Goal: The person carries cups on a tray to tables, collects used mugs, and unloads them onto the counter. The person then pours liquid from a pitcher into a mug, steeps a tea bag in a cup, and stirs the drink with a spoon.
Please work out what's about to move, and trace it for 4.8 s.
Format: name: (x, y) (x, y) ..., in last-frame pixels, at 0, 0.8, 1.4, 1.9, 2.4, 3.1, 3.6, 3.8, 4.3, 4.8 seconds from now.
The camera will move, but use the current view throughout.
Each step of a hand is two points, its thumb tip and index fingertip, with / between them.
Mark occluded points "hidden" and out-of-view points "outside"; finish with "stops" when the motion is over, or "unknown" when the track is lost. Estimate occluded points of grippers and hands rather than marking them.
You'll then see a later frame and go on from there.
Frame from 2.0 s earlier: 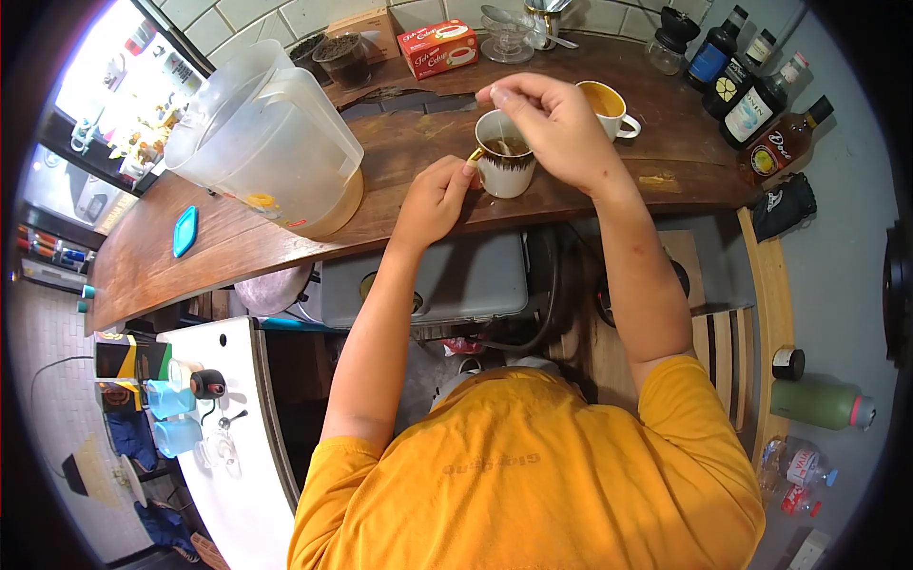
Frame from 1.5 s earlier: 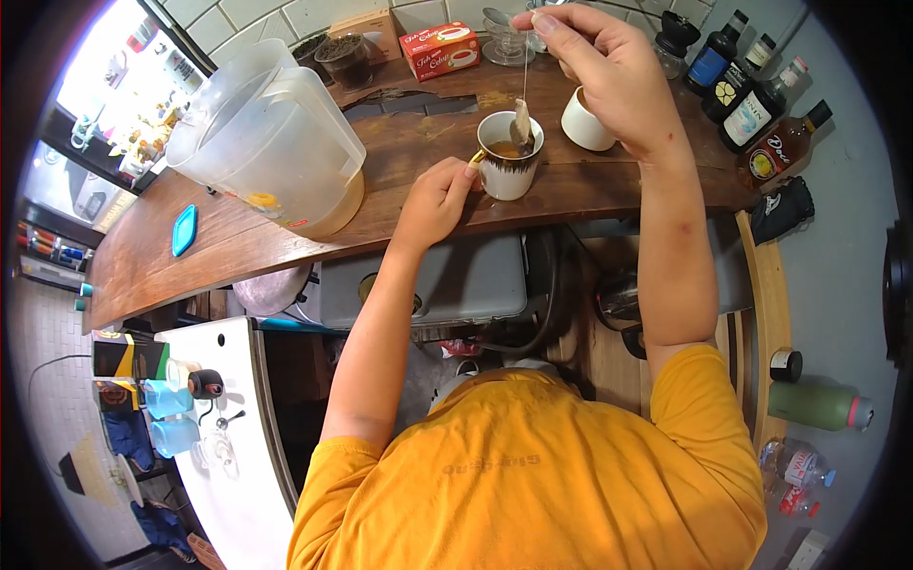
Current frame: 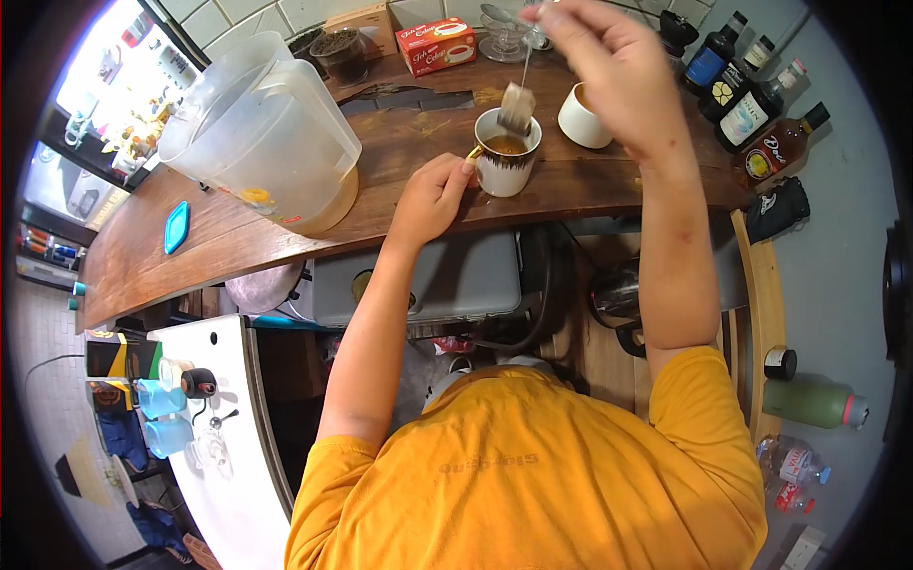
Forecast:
white mug with gold handle: (505, 154) (505, 154) (505, 153) (506, 152) (505, 152) (453, 206) (297, 476) (282, 522) (248, 539) (231, 533)
tea bag on a string: (516, 108) (530, 126) (544, 82) (609, 101) (613, 113) hidden hidden hidden hidden hidden
left hand: (468, 164)/(471, 179) (468, 165)/(471, 180) (468, 164)/(471, 180) (468, 164)/(470, 181) (466, 161)/(471, 179) (406, 244)/(425, 256) (299, 506)/(314, 495) (290, 548)/(295, 537) (258, 556)/(263, 549) (240, 548)/(242, 541)
right hand: (549, 12)/(530, 20) (563, 36)/(543, 38) outside (641, 43)/(626, 44) (604, 163)/(628, 137) (460, 262)/(463, 172) (329, 486)/(279, 458) (308, 531)/(269, 508) (265, 541)/(236, 530) (241, 533)/(218, 526)

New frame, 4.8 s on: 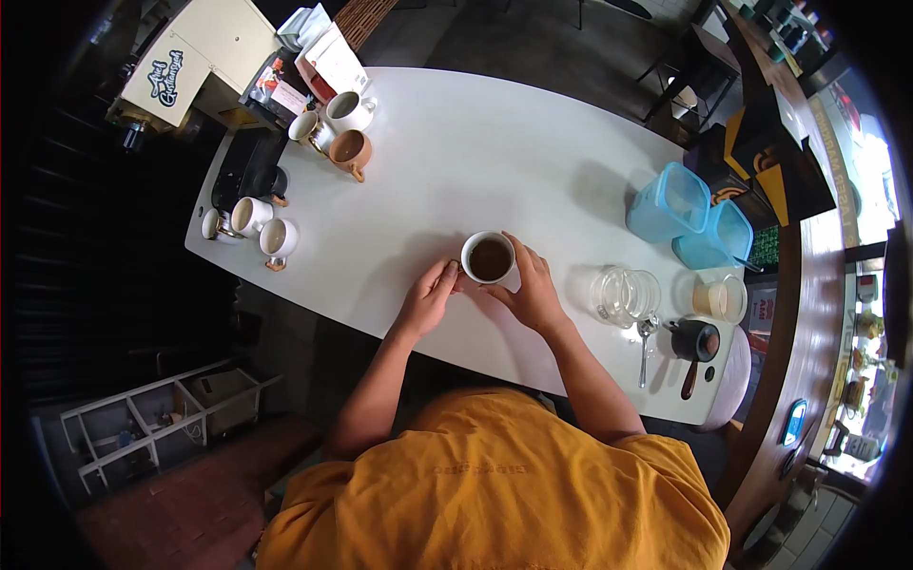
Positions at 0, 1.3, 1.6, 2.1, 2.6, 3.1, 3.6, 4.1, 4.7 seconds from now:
white mug with gold handle: (488, 259) (489, 226) (490, 226) (488, 227) (489, 229) (485, 227) stops
metal spoon: (645, 349) (645, 350) (644, 351) (648, 339) (514, 217) hidden hidden hidden hidden
left hand: (454, 266)/(466, 271) (461, 223)/(469, 243) stops
right hand: (486, 289)/(507, 234) (640, 365)/(649, 374) (635, 376)/(641, 383) (664, 377)/(662, 373) (556, 219)/(545, 220) (492, 217)/(498, 221) (490, 218)/(493, 219) (484, 225)/(483, 222) (479, 232)/(478, 231)

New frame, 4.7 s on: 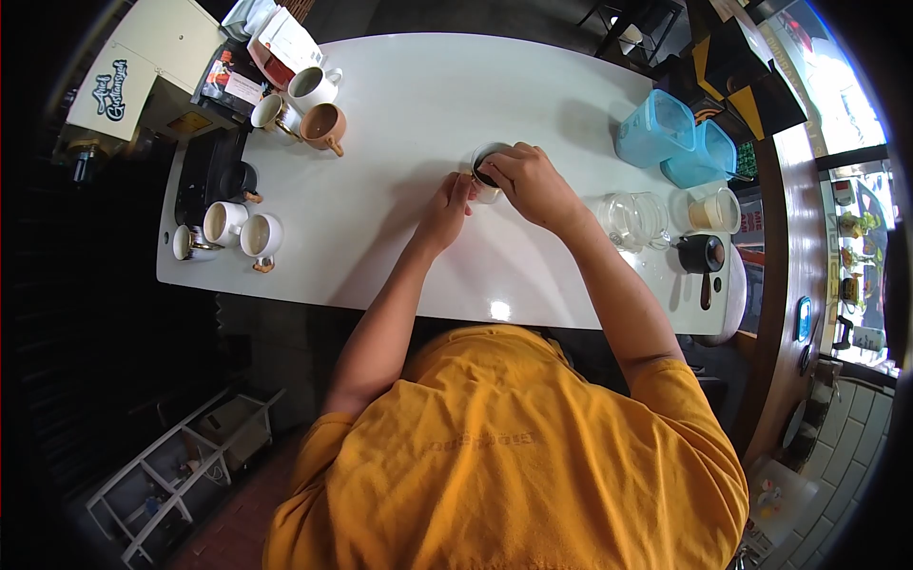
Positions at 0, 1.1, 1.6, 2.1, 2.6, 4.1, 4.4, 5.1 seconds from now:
white mug with gold handle: (486, 172) (488, 175) (488, 177) (488, 176) (492, 176) (615, 260) (628, 274) (554, 220)
metal spoon: hidden hidden hidden hidden hidden (675, 307) (669, 288) (665, 270)
left hand: (465, 174)/(475, 190) (465, 174)/(477, 189) (466, 175)/(477, 190) (466, 175)/(477, 189) (465, 175)/(477, 190) (542, 247)/(530, 270) (551, 256)/(539, 279) (493, 212)/(488, 240)
right hand: (494, 174)/(492, 174) (495, 171)/(500, 174) (491, 169)/(498, 172) (496, 169)/(499, 171) (517, 170)/(513, 165) (692, 346)/(685, 335) (676, 315)/(672, 311) (663, 297)/(664, 301)

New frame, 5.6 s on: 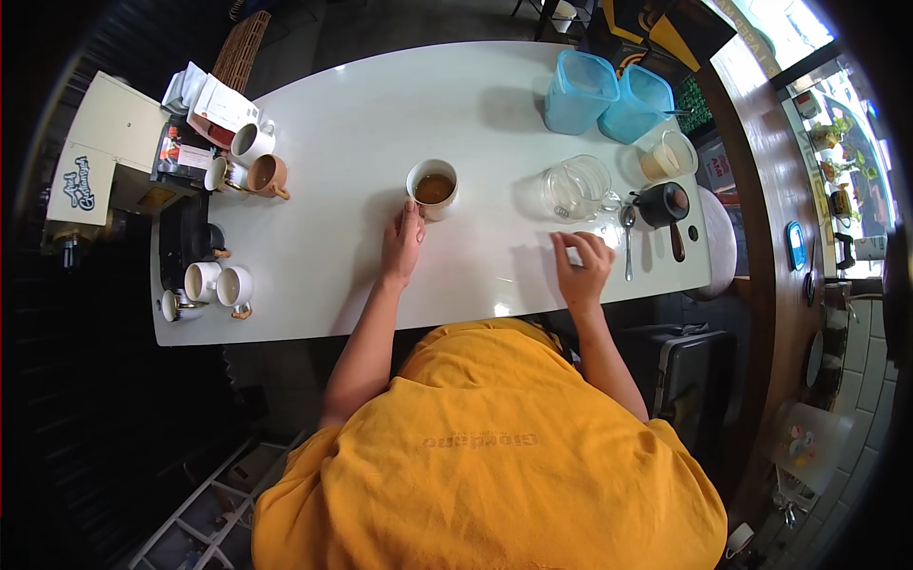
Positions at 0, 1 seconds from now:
white mug with gold handle: (432, 190) (381, 270)
left hand: (408, 200)/(421, 223) (328, 472)/(331, 465)
right hand: (558, 238)/(563, 239) (355, 376)/(351, 373)

